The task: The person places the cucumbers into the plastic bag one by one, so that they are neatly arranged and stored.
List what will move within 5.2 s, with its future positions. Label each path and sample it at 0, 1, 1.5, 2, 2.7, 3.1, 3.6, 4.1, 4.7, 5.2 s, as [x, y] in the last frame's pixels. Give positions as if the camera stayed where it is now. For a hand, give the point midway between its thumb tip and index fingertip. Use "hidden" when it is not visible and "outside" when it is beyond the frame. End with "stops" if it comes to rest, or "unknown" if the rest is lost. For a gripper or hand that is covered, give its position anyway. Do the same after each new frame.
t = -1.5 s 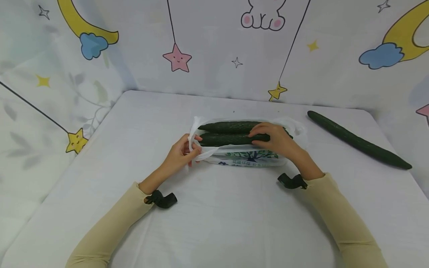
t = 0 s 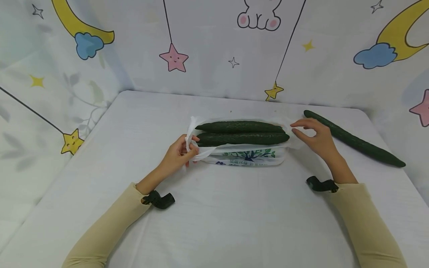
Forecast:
long dark green cucumber: [354, 141] [354, 141] [353, 139] [353, 140] [349, 138] [347, 135] [336, 133] [324, 134] [302, 133] [278, 133]
right hand: [295, 129] [338, 128] [342, 131] [341, 131] [337, 132] [333, 129] [325, 131] [314, 134] [292, 134] [274, 133]

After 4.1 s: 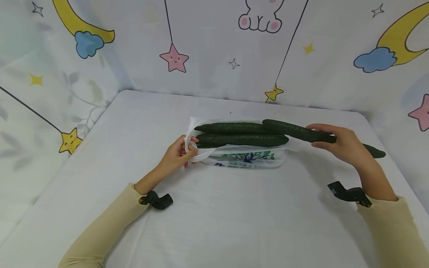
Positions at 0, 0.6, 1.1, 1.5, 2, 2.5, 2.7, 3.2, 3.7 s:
long dark green cucumber: [324, 137] [302, 136] [278, 135] [266, 134] [252, 132] [246, 132] stops
right hand: [314, 137] [292, 137] [273, 135] [261, 134] [245, 134] [235, 133] [232, 133] [235, 133] [243, 134]

